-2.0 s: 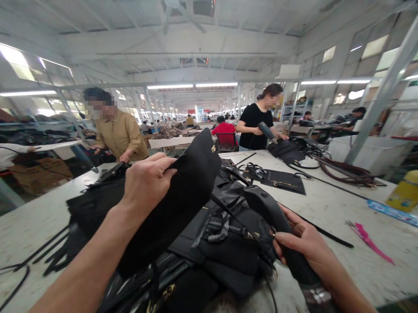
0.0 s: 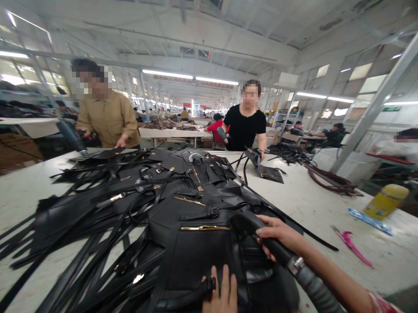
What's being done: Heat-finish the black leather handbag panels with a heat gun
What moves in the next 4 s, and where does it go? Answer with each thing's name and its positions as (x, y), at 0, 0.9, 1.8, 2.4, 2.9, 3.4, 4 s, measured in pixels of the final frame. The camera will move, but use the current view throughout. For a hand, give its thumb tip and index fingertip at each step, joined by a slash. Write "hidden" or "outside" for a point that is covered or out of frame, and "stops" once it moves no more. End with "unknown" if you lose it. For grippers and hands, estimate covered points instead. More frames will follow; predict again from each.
black heat gun with hose: (265, 237) (198, 223) outside outside (219, 245) (190, 254) (210, 257)
black leather handbag panel: (199, 261) hidden hidden hidden (197, 296) (193, 299) (189, 280)
right hand: (259, 232)/(250, 217) (187, 221)/(188, 203) outside outside (208, 253)/(202, 223) (181, 264)/(180, 228) (206, 283)/(205, 234)

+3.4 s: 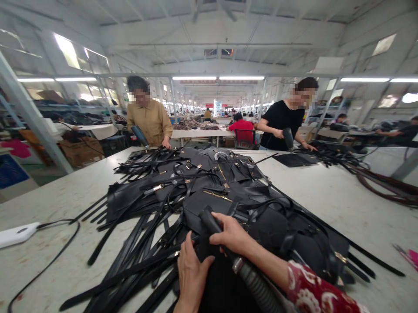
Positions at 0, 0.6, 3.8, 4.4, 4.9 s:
black heat gun with hose: (223, 239) (242, 244) (270, 195) (259, 201) (259, 203)
black leather handbag panel: (225, 278) (221, 261) hidden hidden hidden
black leather handbag panel: hidden hidden hidden (228, 212) (216, 220)
left hand: (206, 255)/(192, 232) (214, 241)/(214, 219) unknown
right hand: (217, 245)/(213, 215) (240, 265)/(237, 224) (264, 189)/(254, 182) (257, 199)/(252, 187) unknown

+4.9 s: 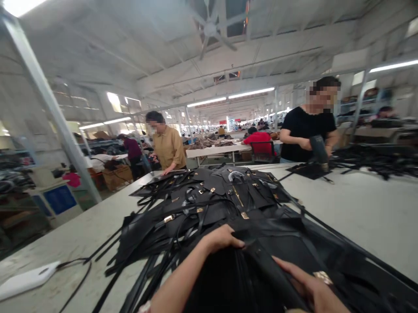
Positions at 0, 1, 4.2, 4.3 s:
black heat gun with hose: (292, 262) (296, 277) outside outside
black leather handbag panel: (232, 278) (247, 286) (227, 289) (225, 290)
left hand: (246, 249)/(247, 246) (245, 240)/(249, 234) outside outside

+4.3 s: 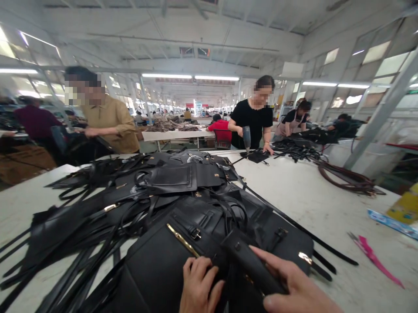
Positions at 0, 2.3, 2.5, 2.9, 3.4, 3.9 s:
black heat gun with hose: (258, 271) (193, 242) (194, 252) outside outside outside
black leather handbag panel: (167, 261) (162, 294) (162, 298) outside outside outside
left hand: (218, 280)/(220, 269) (106, 288)/(115, 265) (127, 298)/(131, 281) (121, 306)/(115, 280) (118, 310)/(93, 287) outside
right hand: (269, 309)/(244, 251) (182, 241)/(188, 217) (181, 253)/(187, 222) outside/(140, 281) outside/(116, 291) outside/(189, 286)

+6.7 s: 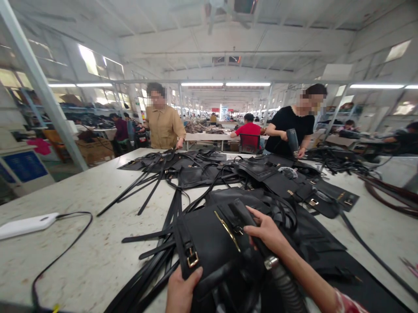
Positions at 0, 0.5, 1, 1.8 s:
black heat gun with hose: (253, 230) (309, 255) (309, 266) (258, 256)
black leather handbag panel: (209, 245) (108, 164) (255, 279) (250, 289)
left hand: (204, 268)/(198, 257) (135, 179)/(127, 168) outside/(234, 264) outside/(232, 262)
right hand: (245, 228)/(245, 207) (307, 268)/(297, 227) (321, 298)/(296, 241) (249, 256)/(241, 227)

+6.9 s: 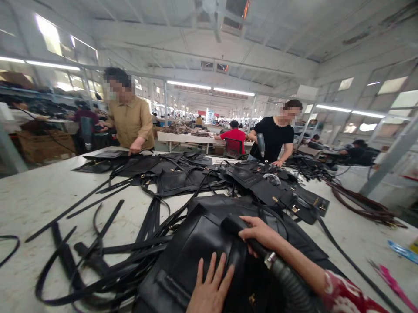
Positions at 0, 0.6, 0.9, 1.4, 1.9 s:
black heat gun with hose: (250, 238) (217, 232) (225, 235) outside outside
black leather handbag panel: (196, 259) (194, 278) (194, 278) (220, 272) (216, 270)
left hand: (226, 300)/(235, 270) outside/(243, 297) outside/(207, 286) outside outside
right hand: (242, 235)/(237, 218) (206, 226)/(207, 212) (212, 232)/(214, 209) outside/(182, 304) outside

